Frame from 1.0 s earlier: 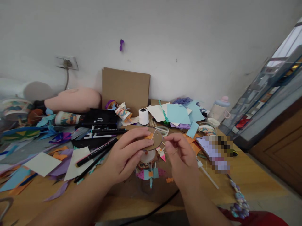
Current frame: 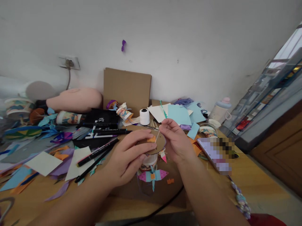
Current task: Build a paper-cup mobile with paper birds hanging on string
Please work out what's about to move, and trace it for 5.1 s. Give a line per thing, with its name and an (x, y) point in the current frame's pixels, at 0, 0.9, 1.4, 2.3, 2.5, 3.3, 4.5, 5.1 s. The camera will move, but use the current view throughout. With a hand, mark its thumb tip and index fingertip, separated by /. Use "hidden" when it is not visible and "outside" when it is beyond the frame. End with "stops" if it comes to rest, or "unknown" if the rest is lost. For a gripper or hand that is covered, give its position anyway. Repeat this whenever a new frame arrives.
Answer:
blue and pink paper bird: (153, 176) (154, 163) (155, 160) (157, 155) (157, 155) (153, 157) (154, 161) (153, 158)
piece of white string: (158, 136) (159, 136) (160, 137) (170, 145) (170, 148) (154, 129) (148, 130) (151, 132)
left hand: (142, 155)/(157, 147) (142, 154)/(157, 148) (140, 152)/(155, 146) (139, 150)/(156, 142) (140, 150)/(156, 141) (141, 152)/(155, 140) stops
right hand: (159, 126)/(164, 124) (163, 127)/(168, 126) (166, 134)/(172, 132) (188, 144)/(193, 146) (188, 141)/(193, 144) (173, 120)/(179, 120) (157, 122)/(160, 119) (169, 128)/(168, 132)

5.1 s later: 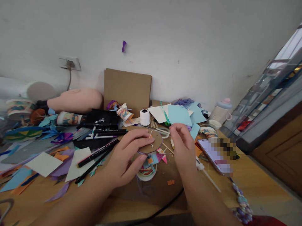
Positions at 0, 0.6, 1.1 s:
blue and pink paper bird: (153, 159) (147, 169) (151, 179)
right hand: (170, 129)/(168, 133) (151, 156)/(149, 158) (151, 167)/(155, 174)

